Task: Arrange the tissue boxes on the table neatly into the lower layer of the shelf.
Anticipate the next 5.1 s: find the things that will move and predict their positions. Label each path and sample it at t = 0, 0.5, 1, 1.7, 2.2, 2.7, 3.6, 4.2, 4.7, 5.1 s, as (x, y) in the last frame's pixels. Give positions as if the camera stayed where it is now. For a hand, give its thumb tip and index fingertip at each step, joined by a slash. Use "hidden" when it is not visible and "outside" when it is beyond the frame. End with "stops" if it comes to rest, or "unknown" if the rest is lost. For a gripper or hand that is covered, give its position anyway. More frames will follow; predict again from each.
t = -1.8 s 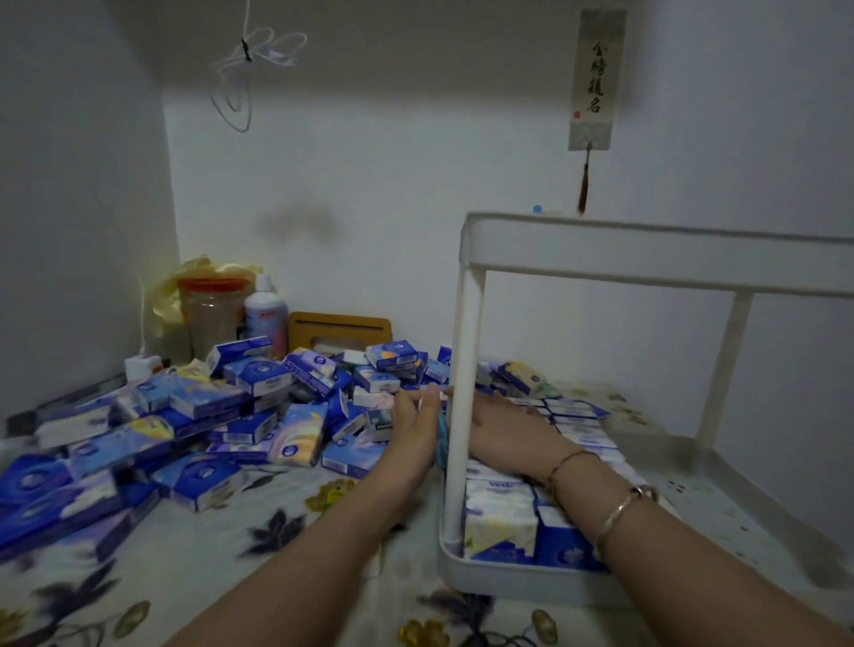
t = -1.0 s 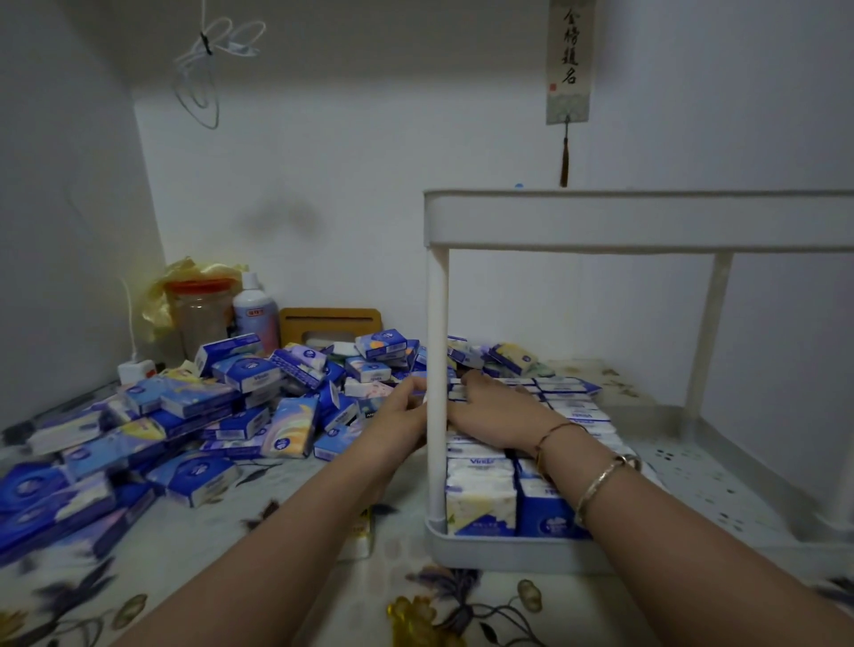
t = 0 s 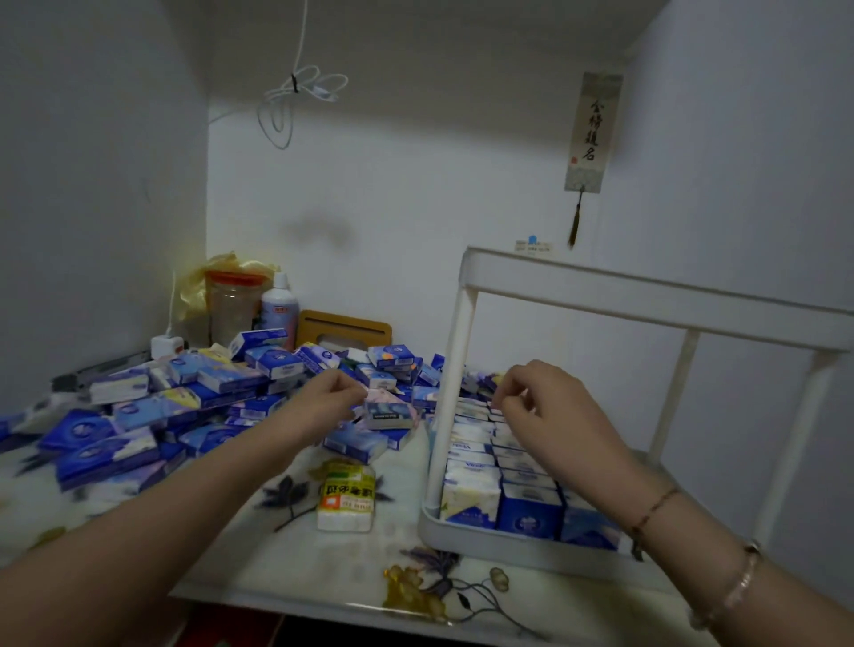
stack of blue and cream tissue packs: (107, 458) (126, 447) (144, 437) (55, 418) (214, 394) (502, 374) (590, 441) (591, 446) hidden hidden
left hand: (363, 388)/(364, 398) (197, 443)/(170, 415) (167, 435)/(143, 432) (70, 379)/(55, 383) (232, 418)/(187, 344) (517, 411)/(505, 352) (558, 442)/(539, 412) (550, 421)/(548, 409) (463, 426)/(487, 436) (269, 417)/(286, 426)
right hand: (510, 392)/(495, 405) (282, 407)/(277, 415) (197, 451)/(227, 421) (117, 502)/(130, 450) (277, 363)/(266, 377) (486, 390)/(494, 364) (582, 445)/(613, 430) (614, 458)/(609, 452) (541, 420)/(516, 402) (348, 420)/(326, 405)

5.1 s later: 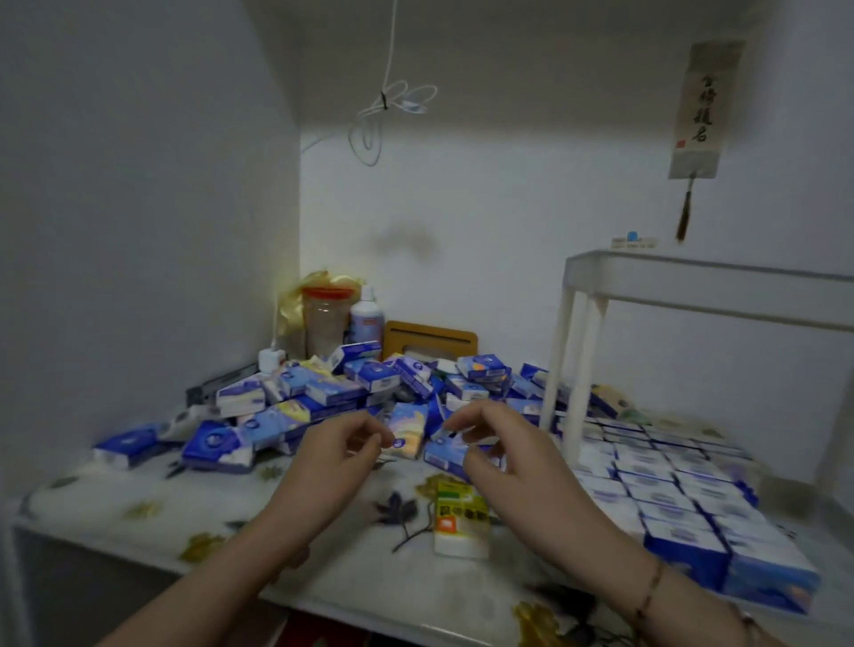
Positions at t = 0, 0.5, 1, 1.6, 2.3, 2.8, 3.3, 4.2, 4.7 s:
stack of light blue and yellow tissue packs: (274, 423) (288, 422) (304, 422) (318, 423) (351, 412) (547, 389) (808, 415) (777, 492) (766, 503)
left hand: (375, 434)/(392, 444) (315, 432)/(290, 395) (329, 414)/(309, 399) (352, 430)/(329, 381) (371, 451)/(338, 381) (585, 432)/(557, 365) (824, 383)/(832, 396) (701, 472)/(684, 443) (700, 472)/(688, 443)
right hand: (463, 442)/(440, 425) (384, 433)/(391, 400) (401, 433)/(405, 403) (371, 383)/(364, 360) (384, 388)/(398, 401) (568, 344)/(549, 383) (837, 489)/(808, 372) (766, 526)/(757, 462) (742, 537)/(721, 488)

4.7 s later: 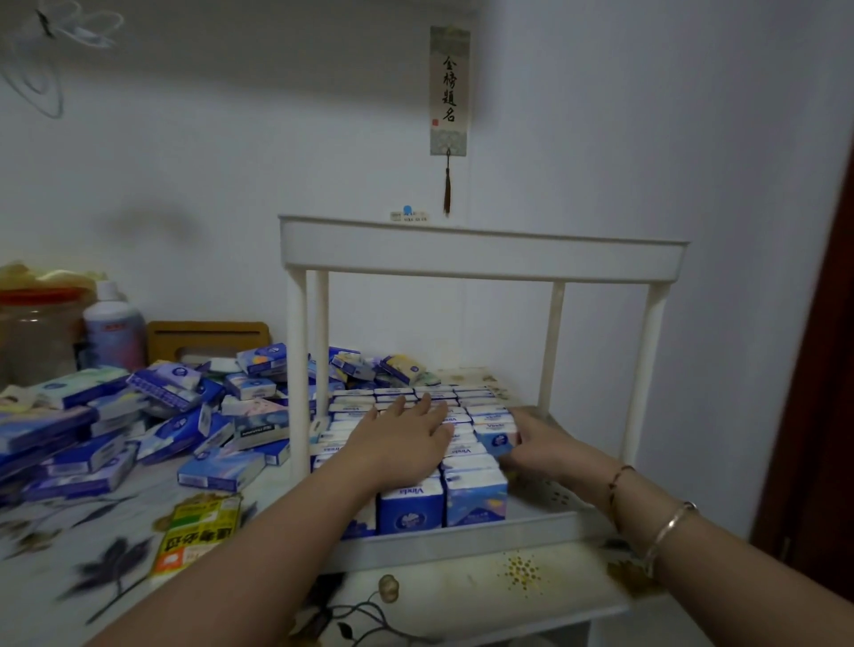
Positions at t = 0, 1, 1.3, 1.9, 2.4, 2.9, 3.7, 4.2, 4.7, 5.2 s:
stack of blue and pink tissue packs: hidden hidden outside outside outside outside (274, 344) (455, 334) (505, 373) (552, 406)
left hand: (450, 420)/(448, 395) (100, 434)/(119, 445) outside outside outside (5, 497)/outside (308, 382)/(245, 299) (510, 350)/(457, 308) (524, 397)/(509, 358) (498, 396)/(491, 370)
right hand: (485, 466)/(472, 428) (175, 404)/(145, 404) (64, 437)/(53, 422) outside (81, 386)/(96, 420) (100, 424)/(82, 421) (324, 378)/(309, 330) (499, 401)/(487, 352) (497, 400)/(519, 355) (559, 421)/(545, 384)

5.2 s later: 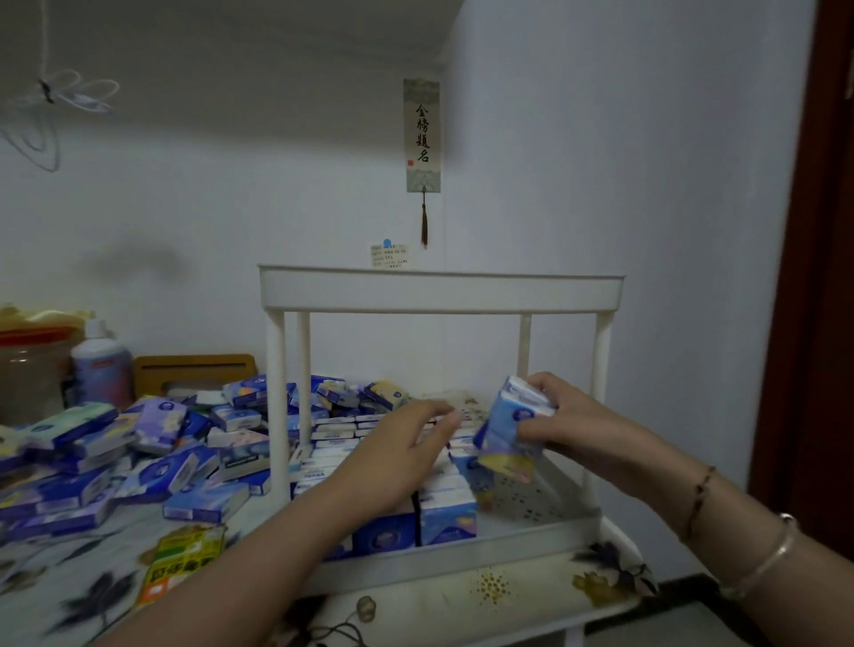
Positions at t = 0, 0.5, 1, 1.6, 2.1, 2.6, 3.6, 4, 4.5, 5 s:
stack of blue and pink tissue packs: (514, 427) (475, 473) (476, 475) hidden hidden hidden hidden hidden hidden (486, 500)
stack of dark blue and white tissue packs: outside outside outside outside outside outside outside (5, 442) (143, 384) (395, 391)
left hand: (464, 419)/(460, 394) (427, 468)/(435, 438) (433, 467)/(449, 441) (295, 437)/(325, 448) outside outside outside (38, 488)/outside (216, 431)/(176, 363) (428, 444)/(388, 320)
right hand: (518, 440)/(508, 406) (471, 511)/(464, 435) (458, 519)/(455, 421) (376, 454)/(338, 447) (35, 536)/(11, 539) (3, 524)/(27, 463) (26, 511)/(37, 456) (26, 462)/(31, 411) (174, 398)/(178, 379) (382, 424)/(392, 365)

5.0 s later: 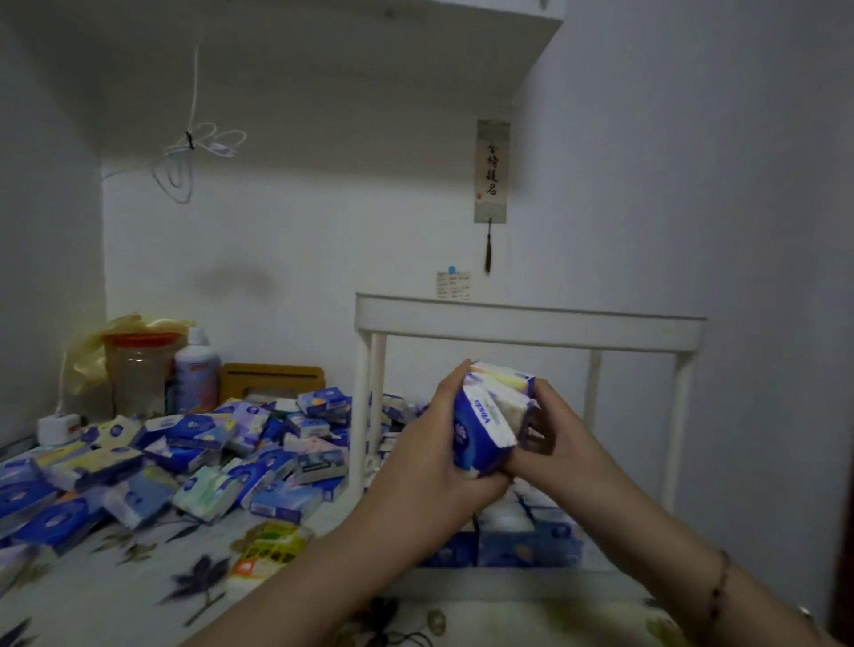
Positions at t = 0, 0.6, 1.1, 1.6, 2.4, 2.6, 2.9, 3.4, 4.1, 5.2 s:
stack of dark blue and white tissue packs: (491, 416) (555, 434) (553, 425) (563, 456) (551, 456) (552, 458) (555, 464) (555, 464) hidden hidden
stack of blue, lilac and yellow tissue packs: outside outside outside outside outside outside outside outside (25, 568) (38, 541)
left hand: (515, 469)/(481, 349) (572, 474)/(554, 407) (585, 470)/(543, 418) (518, 463)/(513, 441) (517, 463)/(512, 443) (513, 462)/(510, 445) (495, 425)/(507, 420) (295, 449)/(319, 458) (45, 563)/outside (47, 542)/outside
right hand: (474, 446)/(483, 391) (548, 385)/(557, 424) (539, 435)/(548, 428) (567, 466)/(548, 433) (539, 471)/(556, 442) (537, 472)/(558, 452) (577, 469)/(569, 409) (350, 437)/(334, 384) (113, 524)/(144, 473) (58, 513)/(21, 499)

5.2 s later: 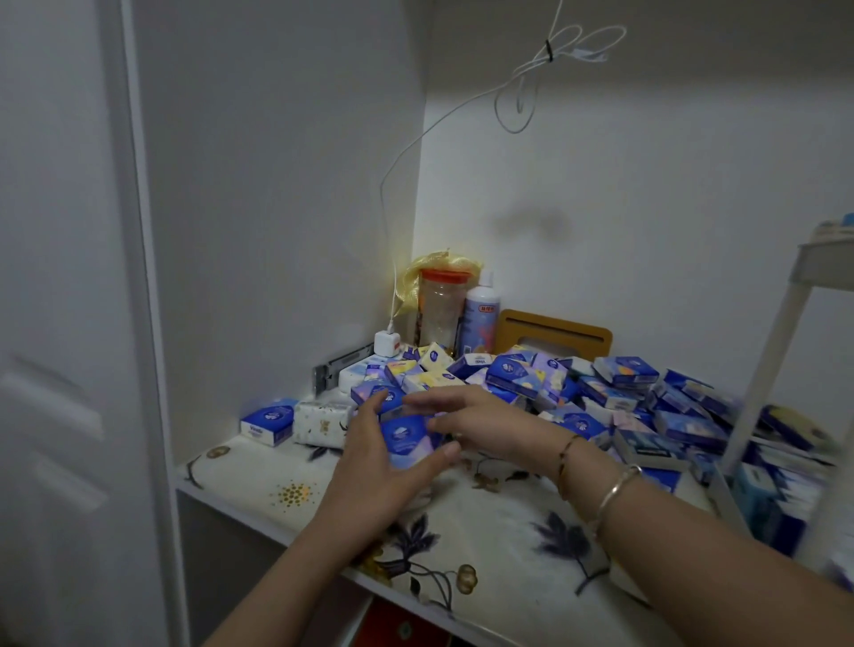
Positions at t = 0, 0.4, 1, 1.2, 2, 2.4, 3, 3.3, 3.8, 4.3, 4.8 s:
stack of blue, lilac and yellow tissue packs: (407, 440) (414, 454) (559, 414) (773, 425) hidden outside outside outside hidden hidden hidden
left hand: (460, 458)/(395, 381) (450, 491)/(417, 414) (584, 478)/(554, 357) (750, 504)/(715, 330) outside outside outside outside outside (501, 428)/(520, 438) (456, 404)/(436, 362)
right hand: (431, 424)/(403, 402) (410, 436)/(412, 404) (553, 358)/(527, 417) (680, 336)/(630, 411) outside outside outside outside outside (654, 443)/(622, 430) (500, 405)/(497, 368)

